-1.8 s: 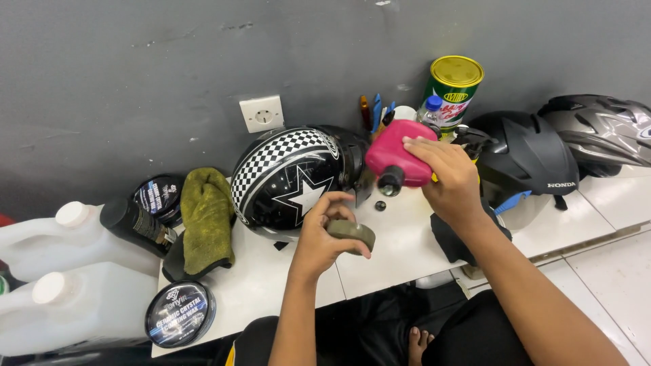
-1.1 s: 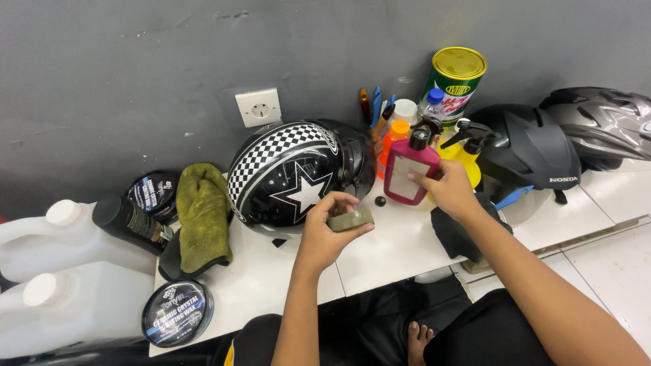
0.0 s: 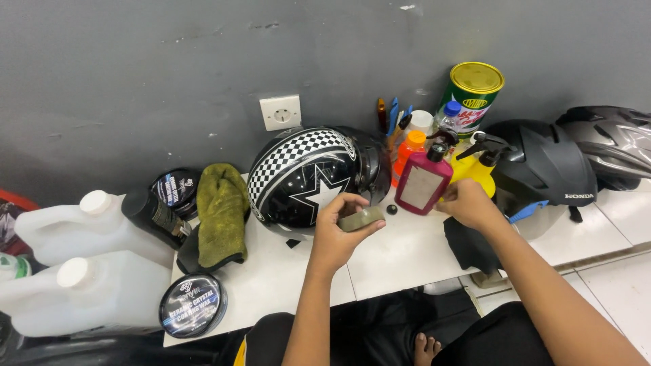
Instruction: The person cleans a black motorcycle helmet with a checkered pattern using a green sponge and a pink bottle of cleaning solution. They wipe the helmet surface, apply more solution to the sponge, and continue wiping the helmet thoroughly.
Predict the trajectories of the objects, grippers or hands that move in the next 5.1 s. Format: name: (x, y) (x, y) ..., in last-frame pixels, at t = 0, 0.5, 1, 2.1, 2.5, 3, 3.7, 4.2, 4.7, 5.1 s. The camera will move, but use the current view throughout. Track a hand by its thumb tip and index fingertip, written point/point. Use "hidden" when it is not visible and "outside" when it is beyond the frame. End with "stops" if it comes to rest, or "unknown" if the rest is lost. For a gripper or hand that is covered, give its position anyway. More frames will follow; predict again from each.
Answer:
round green sponge: (361, 218) (352, 206) (345, 168) (345, 172) (349, 167) (342, 175) (314, 195) (337, 172) (349, 165) (351, 170)
black checkered helmet with star: (316, 182) (316, 182) (316, 182) (311, 183) (313, 183) (320, 180) (303, 197) stops
left hand: (385, 226)/(368, 206) (356, 199)/(332, 187) (235, 213)/(190, 206) (242, 200)/(258, 203) (245, 206)/(267, 211) (246, 212)/(268, 214) (228, 225)/(256, 229) (223, 223)/(256, 228) (227, 223)/(257, 225) (229, 222)/(258, 224)
right hand: (433, 206)/(440, 198) (349, 223)/(351, 197) (343, 171)/(344, 156) (330, 172)/(338, 164) (339, 160)/(344, 159) (327, 170)/(330, 169) (296, 196)/(296, 196) (330, 186)/(335, 158) (346, 170)/(341, 156) (342, 169)/(344, 160)

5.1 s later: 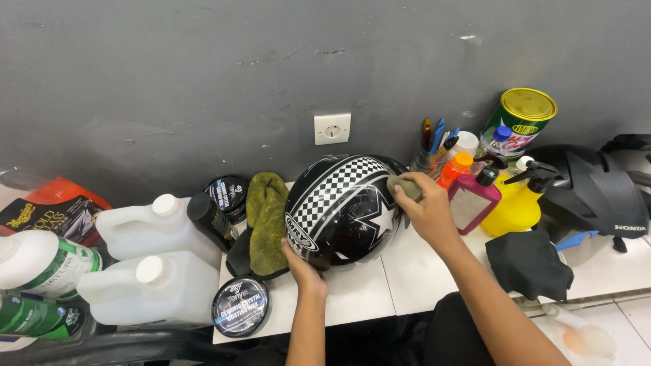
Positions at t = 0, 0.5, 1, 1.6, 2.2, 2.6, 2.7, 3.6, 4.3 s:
round green sponge: (405, 189) (405, 183) (393, 187) (361, 217) (375, 207) (352, 229) (362, 219) (358, 225) (392, 190)
right hand: (396, 188)/(398, 180) (394, 180)/(394, 177) (385, 183)/(383, 180) (349, 218)/(350, 214) (367, 209)/(365, 202) (339, 231)/(342, 221) (346, 222)/(350, 211) (348, 227)/(350, 221) (385, 183)/(384, 181)

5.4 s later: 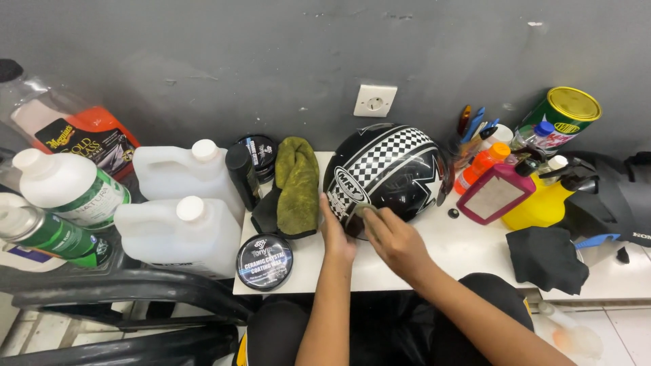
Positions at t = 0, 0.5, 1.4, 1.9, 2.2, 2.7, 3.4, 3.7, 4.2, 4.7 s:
round green sponge: (365, 216) (366, 222) (358, 240) (363, 236) (409, 204) (417, 197) (428, 182) (423, 169) (431, 177) (436, 175)
left hand: (321, 183)/(340, 200) (326, 186)/(353, 197) (327, 190)/(352, 193) (328, 185)/(354, 196) (329, 188)/(353, 200) (328, 187)/(351, 199) (314, 182)/(338, 192) (308, 188)/(329, 193) (315, 205)/(338, 195) (306, 200)/(331, 190)
right hand: (365, 223)/(362, 211) (369, 229)/(368, 219) (362, 248)/(363, 249) (362, 242)/(367, 246) (403, 208)/(407, 209) (415, 195)/(418, 199) (423, 177)/(425, 178) (418, 167)/(421, 169) (429, 172)/(428, 174) (436, 171)/(434, 172)

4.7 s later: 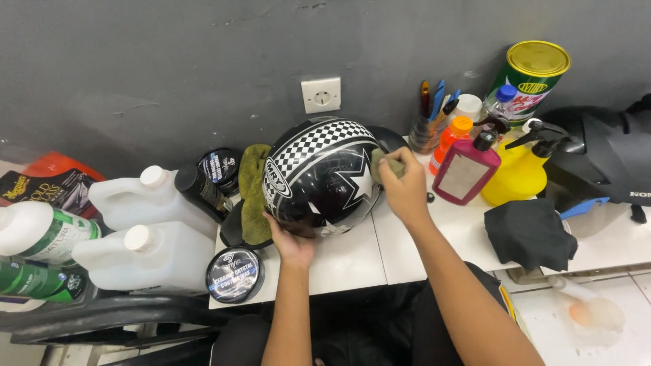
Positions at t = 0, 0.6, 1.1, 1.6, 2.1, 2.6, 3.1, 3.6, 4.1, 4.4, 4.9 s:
round green sponge: (387, 166) (383, 168) (370, 174) (355, 188) (328, 200) (307, 221) (305, 232) (317, 228) (320, 226) (329, 218) (355, 189)
right hand: (386, 161)/(385, 163) (382, 165)/(379, 169) (371, 173)/(365, 177) (352, 184)/(349, 190) (323, 204)/(324, 207) (306, 233)/(310, 234) (306, 239)/(308, 240) (319, 235)/(322, 238) (321, 238)/(328, 239) (328, 218)/(334, 220) (352, 186)/(355, 189)

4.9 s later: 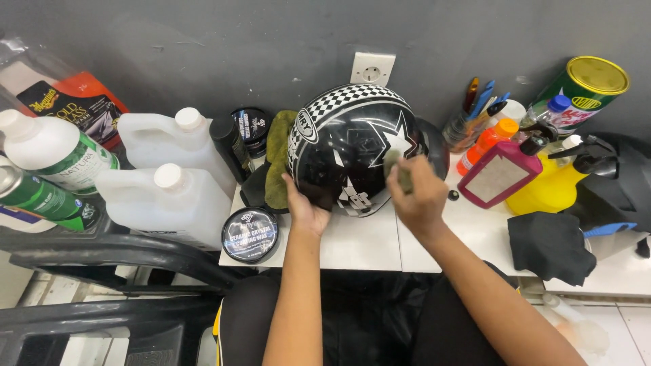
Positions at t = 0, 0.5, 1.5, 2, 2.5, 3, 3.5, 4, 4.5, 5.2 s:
round green sponge: (398, 169) (419, 153) (363, 187) (345, 188) (338, 199) (354, 187) (368, 183) (400, 159) (402, 165) (423, 155)
left hand: (281, 171)/(313, 160) (279, 171)/(310, 164) (282, 168)/(308, 163) (280, 168)/(306, 164) (279, 169)/(304, 169) (280, 168)/(308, 167) (280, 169)/(306, 166) (281, 172)/(306, 167) stops
right hand: (396, 166)/(397, 169) (417, 151)/(418, 158) (363, 192)/(371, 201) (346, 194)/(355, 199) (342, 206)/(351, 209) (355, 191)/(363, 196) (370, 185)/(380, 194) (397, 156)/(401, 161) (400, 163)/(400, 167) (423, 150)/(424, 154)

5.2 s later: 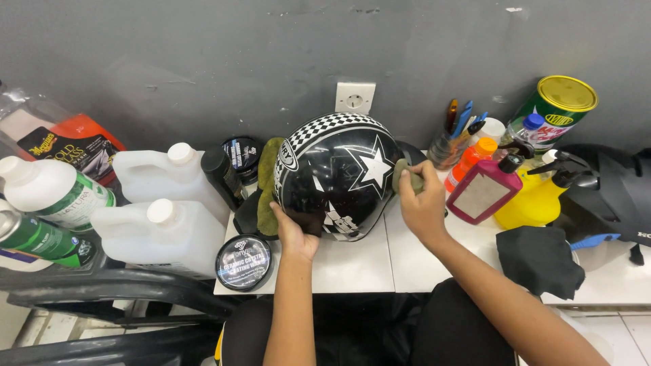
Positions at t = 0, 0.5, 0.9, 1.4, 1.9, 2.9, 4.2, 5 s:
round green sponge: (407, 177) (389, 193) (383, 191) (367, 210) (372, 222) (380, 214) (358, 191) (306, 214)
left hand: (272, 195)/(296, 197) (271, 196)/(299, 189) (270, 199)/(296, 192) (268, 198)/(295, 189) (268, 200)/(293, 188) (266, 196)/(297, 187) (269, 198)/(298, 193) (273, 207)/(309, 202)
right hand: (406, 172)/(408, 176) (388, 192)/(387, 197) (381, 192)/(384, 196) (363, 220)/(374, 225) (372, 227)/(379, 231) (379, 213)/(388, 222) (356, 190)/(362, 199) (308, 217)/(311, 222)

